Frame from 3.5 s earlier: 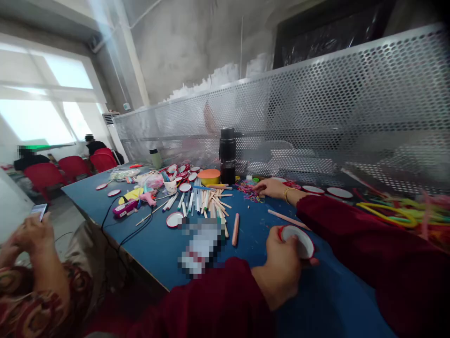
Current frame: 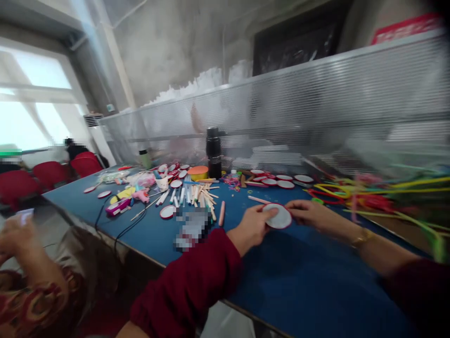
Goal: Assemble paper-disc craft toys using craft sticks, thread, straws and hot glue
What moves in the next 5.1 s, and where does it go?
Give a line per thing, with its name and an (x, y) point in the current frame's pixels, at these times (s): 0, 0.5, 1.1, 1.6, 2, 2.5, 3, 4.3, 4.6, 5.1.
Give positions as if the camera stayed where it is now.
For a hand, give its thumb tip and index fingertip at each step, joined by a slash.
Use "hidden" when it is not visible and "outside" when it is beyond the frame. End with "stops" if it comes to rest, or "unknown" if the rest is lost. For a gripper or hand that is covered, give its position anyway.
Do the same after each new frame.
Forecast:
white paper disc with red rim: (277, 217) (282, 225) (283, 226) (279, 224) (278, 223) (262, 207) (266, 207) (278, 216) (275, 218) (269, 221)
left hand: (285, 208)/(278, 208) (293, 218)/(286, 215) (295, 220)/(286, 214) (289, 219)/(284, 212) (283, 214)/(282, 213) (261, 201)/(260, 203) (260, 203)/(261, 202) (271, 207)/(271, 205) (268, 209)/(270, 208) (262, 213)/(261, 208)
right hand: (284, 212)/(285, 216) (283, 219)/(283, 220) (301, 207)/(307, 211) (293, 210)/(297, 217) (284, 213)/(280, 216) (276, 221)/(274, 226) (274, 221)/(274, 219) (282, 212)/(284, 215) (279, 216)/(282, 220) (254, 188)/(253, 189)

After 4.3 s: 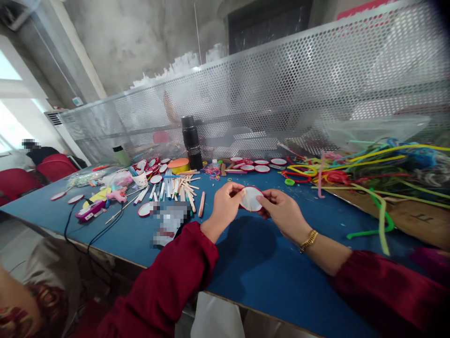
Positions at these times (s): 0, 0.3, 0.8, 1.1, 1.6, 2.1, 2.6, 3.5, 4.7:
white paper disc with red rim: (251, 199) (249, 201) (245, 205) (243, 203) (248, 199) (259, 211) stops
left hand: (245, 191)/(245, 190) (243, 194)/(245, 192) (239, 198)/(238, 193) (236, 197)/(234, 192) (241, 192)/(231, 182) (255, 201)/(257, 196) (260, 203)/(254, 201) (259, 201)/(250, 198) (261, 205)/(254, 194)
right hand: (254, 195)/(257, 197) (252, 199)/(256, 202) (232, 175)/(231, 176) (218, 181)/(220, 181) (236, 180)/(240, 184) (252, 194)/(254, 199) (261, 195)/(261, 197) (262, 184)/(266, 194) (269, 184)/(277, 195)

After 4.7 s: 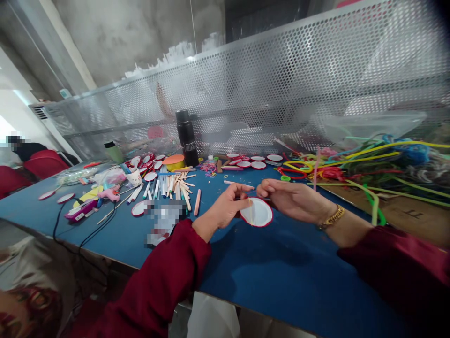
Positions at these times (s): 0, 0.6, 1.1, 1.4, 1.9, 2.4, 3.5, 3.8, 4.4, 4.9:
white paper disc with red rim: (256, 212) (243, 198) (238, 195) (237, 194) (245, 197) (243, 200) (236, 190) (236, 191) (239, 191) (246, 202)
small red rubber band: hidden (245, 187) (240, 192) (237, 194) (245, 197) (243, 199) (237, 191) (237, 191) (238, 191) (247, 203)
left hand: (258, 203)/(251, 192) (235, 189)/(239, 187) (229, 188)/(232, 186) (228, 187)/(229, 185) (237, 196)/(238, 184) (234, 190)/(235, 185) (227, 189)/(227, 183) (228, 189)/(227, 183) (233, 186)/(234, 181) (245, 193)/(240, 191)
right hand: (266, 182)/(274, 194) (252, 191)/(256, 196) (249, 196)/(250, 199) (242, 198)/(247, 192) (248, 199)/(255, 204) (246, 199)/(253, 205) (249, 198)/(255, 197) (247, 198)/(257, 198) (252, 190)/(250, 190) (248, 196)/(241, 190)

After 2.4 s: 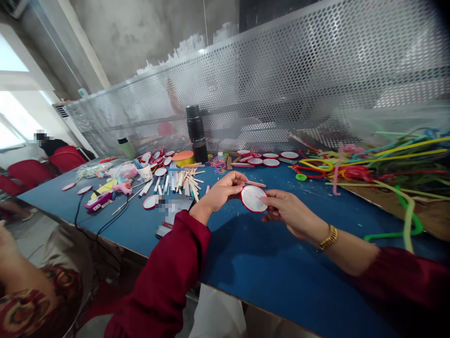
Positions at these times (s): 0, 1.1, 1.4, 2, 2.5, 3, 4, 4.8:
white paper disc with red rim: (254, 198) (246, 188) (247, 188) (250, 189) (257, 200) (256, 197) (249, 203) (251, 205)
small red rubber band: (254, 197) (248, 189) (248, 189) (249, 189) (258, 201) (256, 197) (249, 204) (250, 206)
left hand: (245, 188)/(246, 182) (238, 186)/(237, 180) (239, 186)/(238, 180) (244, 183)/(245, 178) (257, 191)/(251, 188) (253, 190)/(254, 192) (245, 201)/(246, 197) (248, 197)/(248, 198)
right hand: (258, 197)/(265, 204) (261, 196)/(267, 196) (258, 196)/(269, 197) (264, 188)/(262, 188) (259, 194)/(252, 188) (259, 193)/(255, 190) (220, 171)/(221, 167) (231, 165)/(231, 167)

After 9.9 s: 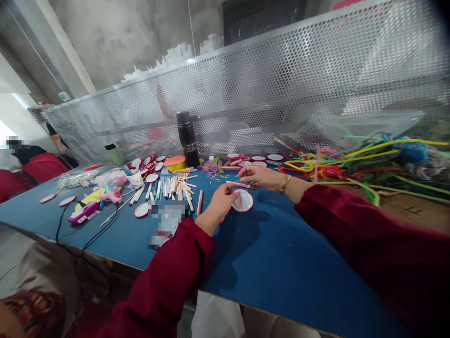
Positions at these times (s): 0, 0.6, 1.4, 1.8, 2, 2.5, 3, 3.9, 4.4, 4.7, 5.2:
white paper disc with red rim: (241, 200) (249, 210) (248, 205) (252, 209) (249, 208) (250, 209) (246, 204) (232, 195) (232, 193) (241, 198) (252, 201)
small red rubber band: (240, 201) (248, 211) (247, 206) (252, 210) (248, 209) (247, 210) (245, 204) (230, 195) (231, 193) (240, 198) (251, 201)
small pink rubber band: hidden hidden (252, 191) (255, 195) (253, 196) (254, 196) (252, 194) (235, 198) (234, 192) (242, 197) (254, 201)
left hand: (241, 193)/(238, 186) (252, 203)/(245, 200) (253, 200)/(245, 197) (259, 202)/(252, 197) (256, 200)/(251, 197) (257, 200)/(250, 197) (250, 194)/(248, 193) (232, 188)/(229, 184) (230, 186)/(228, 182) (240, 189)/(242, 186) (245, 192)/(247, 190)
right hand: (238, 182)/(239, 178) (247, 200)/(249, 193) (253, 195)/(257, 192) (250, 197)/(260, 191) (249, 199)/(258, 193) (258, 195)/(257, 195) (255, 193)/(261, 197) (239, 206)/(248, 203) (243, 205)/(245, 199) (243, 197)/(240, 194) (255, 197)/(259, 201)

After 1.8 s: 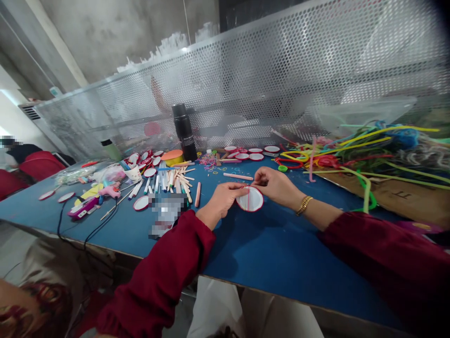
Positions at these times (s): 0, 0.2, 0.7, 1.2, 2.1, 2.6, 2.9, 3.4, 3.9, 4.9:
white paper disc with red rim: (249, 198) (246, 197) (246, 198) (243, 193) (229, 185) (229, 184) (238, 188) (249, 190) (246, 193) (245, 198)
small red rubber band: (248, 199) (245, 198) (243, 198) (242, 194) (228, 185) (228, 184) (237, 188) (248, 190) (245, 193) (245, 198)
small pink rubber band: (252, 185) (250, 186) (250, 185) (249, 184) (232, 189) (231, 183) (239, 188) (250, 190) (248, 193) (246, 198)
left hand: (255, 191)/(249, 187) (252, 189)/(247, 187) (253, 189)/(246, 186) (247, 184)/(245, 183) (229, 178)/(226, 175) (227, 177)/(225, 173) (237, 179)/(239, 177) (242, 182)/(243, 180) (241, 184)/(244, 184) (237, 188)/(235, 186)
right hand: (247, 187)/(257, 181) (245, 188)/(254, 183) (255, 185)/(253, 185) (251, 182)/(257, 186) (236, 195)/(245, 193) (240, 194)/(242, 189) (240, 187)/(237, 184) (252, 186)/(256, 190) (248, 190)/(253, 194) (245, 195)/(251, 197)

